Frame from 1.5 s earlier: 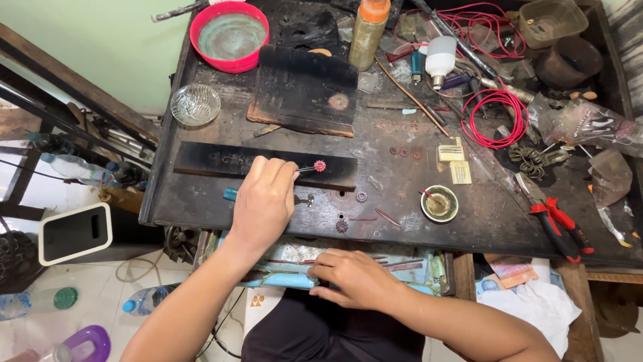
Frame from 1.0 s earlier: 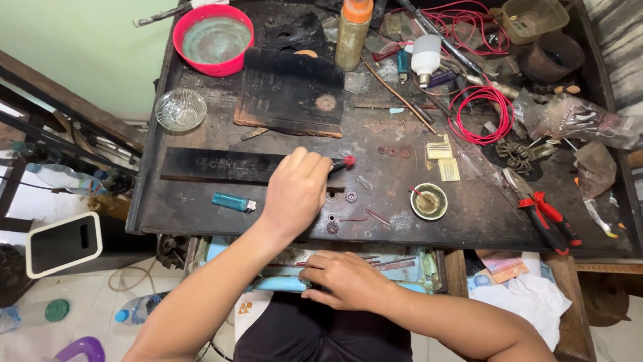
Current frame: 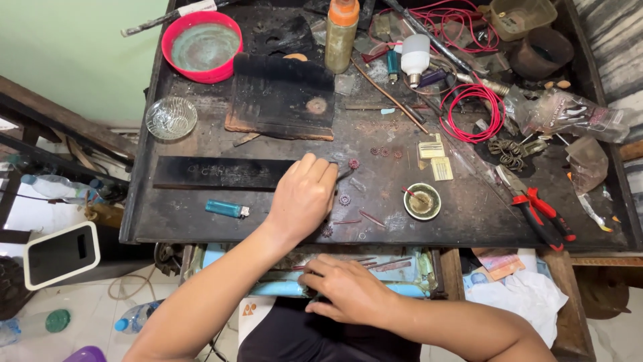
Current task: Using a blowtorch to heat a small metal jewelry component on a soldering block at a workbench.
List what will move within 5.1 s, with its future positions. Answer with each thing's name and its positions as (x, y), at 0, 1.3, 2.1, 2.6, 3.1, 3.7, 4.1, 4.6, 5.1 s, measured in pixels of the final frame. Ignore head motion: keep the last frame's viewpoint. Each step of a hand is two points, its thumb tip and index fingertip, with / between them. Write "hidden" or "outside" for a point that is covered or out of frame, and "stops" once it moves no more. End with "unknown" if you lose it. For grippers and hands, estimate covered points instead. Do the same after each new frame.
domed copper filigree jewelry piece: (345, 199) (345, 199) (353, 194) (346, 222) (340, 206) (340, 220) (343, 228) (341, 237) (340, 237)
light blue lined tool drawer: (313, 274) (301, 302) stops
left hand: (326, 176)/(326, 185) (274, 188)/(282, 180) (334, 204)/(333, 192) (327, 220)/(329, 215) (324, 210)/(318, 198) (325, 225)/(319, 215) (325, 231)/(323, 226) (325, 238)/(325, 235) (325, 237)/(324, 235)
right hand: (308, 311)/(302, 280) (352, 207)/(350, 193) (348, 203)/(358, 196) (340, 227)/(351, 219) (338, 213)/(346, 205) (338, 227)/(344, 218) (337, 235)/(345, 224) (333, 240)/(341, 233) (332, 238)/(340, 233)

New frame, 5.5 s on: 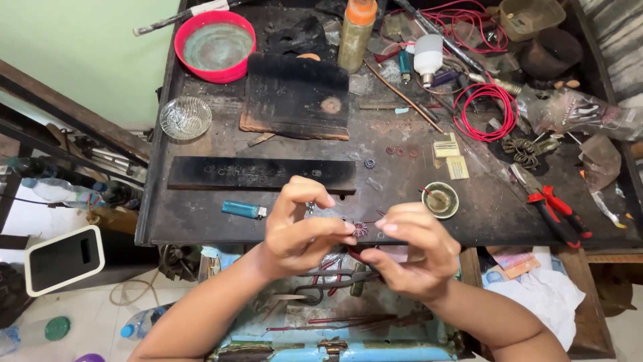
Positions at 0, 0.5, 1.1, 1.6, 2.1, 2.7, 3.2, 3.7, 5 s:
domed copper filigree jewelry piece: (360, 229) (366, 251) (367, 254) (370, 260) (369, 256) (367, 247) (367, 250) (367, 253) (366, 246)
left hand: (352, 233)/(350, 229) (362, 262)/(355, 240) (363, 258)/(358, 247) (364, 258)/(362, 254) (363, 257)/(361, 248) (363, 252)/(356, 235) (366, 250)/(360, 243) (367, 252)/(361, 247) (365, 245)/(360, 243)
right hand: (366, 253)/(387, 228) (375, 259)/(377, 245) (376, 258)/(377, 250) (378, 258)/(378, 253) (377, 257)/(380, 251) (377, 250)/(380, 240) (372, 252)/(375, 243) (371, 255)/(373, 248) (374, 251)/(379, 237)

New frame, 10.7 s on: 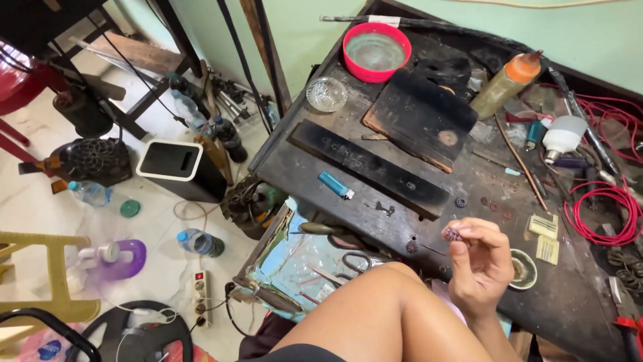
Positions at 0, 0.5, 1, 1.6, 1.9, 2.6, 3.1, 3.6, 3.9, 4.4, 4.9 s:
domed copper filigree jewelry piece: (452, 234) (450, 239) (467, 248) (459, 248) (453, 249) (451, 265) (452, 266) (450, 267) (453, 258) stops
right hand: (457, 241)/(464, 236) (456, 246)/(461, 240) (471, 254)/(479, 248) (455, 258)/(479, 248) (451, 260)/(471, 250) (447, 268)/(453, 264) (449, 269)/(452, 265) (447, 268)/(450, 264) (452, 269)/(479, 259) (450, 265)/(460, 257) (446, 262)/(455, 260)

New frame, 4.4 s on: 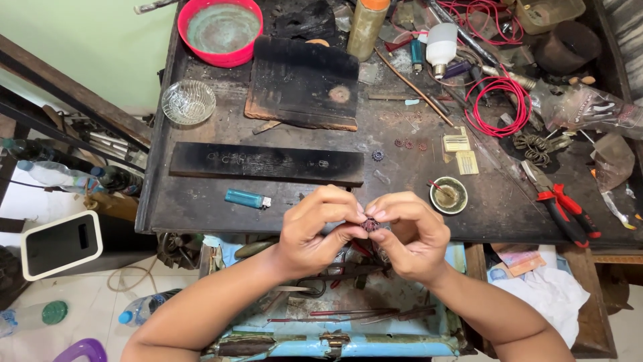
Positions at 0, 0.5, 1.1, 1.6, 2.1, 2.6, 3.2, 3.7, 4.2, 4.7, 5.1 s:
right hand: (374, 230)/(380, 218) (368, 231)/(377, 223) (371, 232)/(376, 228) (370, 233)/(375, 229) (372, 230)/(378, 223) (374, 228)/(391, 210) (375, 228)/(388, 214) (379, 237)/(382, 221) (380, 236)/(382, 222) (381, 237)/(391, 216) (380, 232)/(391, 217)

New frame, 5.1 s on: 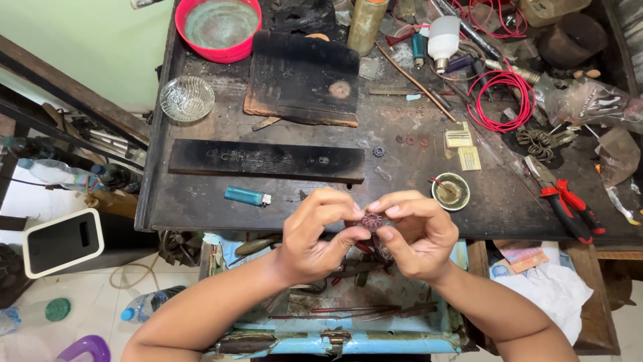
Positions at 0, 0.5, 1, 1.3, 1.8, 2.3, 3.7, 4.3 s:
domed copper filigree jewelry piece: (373, 220) (352, 214) (348, 213) (348, 211) (346, 211) (369, 213) stops
left hand: (368, 228)/(359, 217) (383, 269)/(351, 262) (380, 263)/(353, 259) (381, 261)/(351, 258) (379, 260)/(350, 259) (359, 223)/(355, 201) (365, 221)/(366, 215) (366, 221)/(365, 215)
right hand: (382, 228)/(393, 213) (360, 217)/(355, 209) (360, 212)/(350, 206) (361, 213)/(353, 196) (359, 212)/(352, 207) (381, 213)/(378, 207) (373, 223)/(377, 214) (374, 223)/(378, 216)

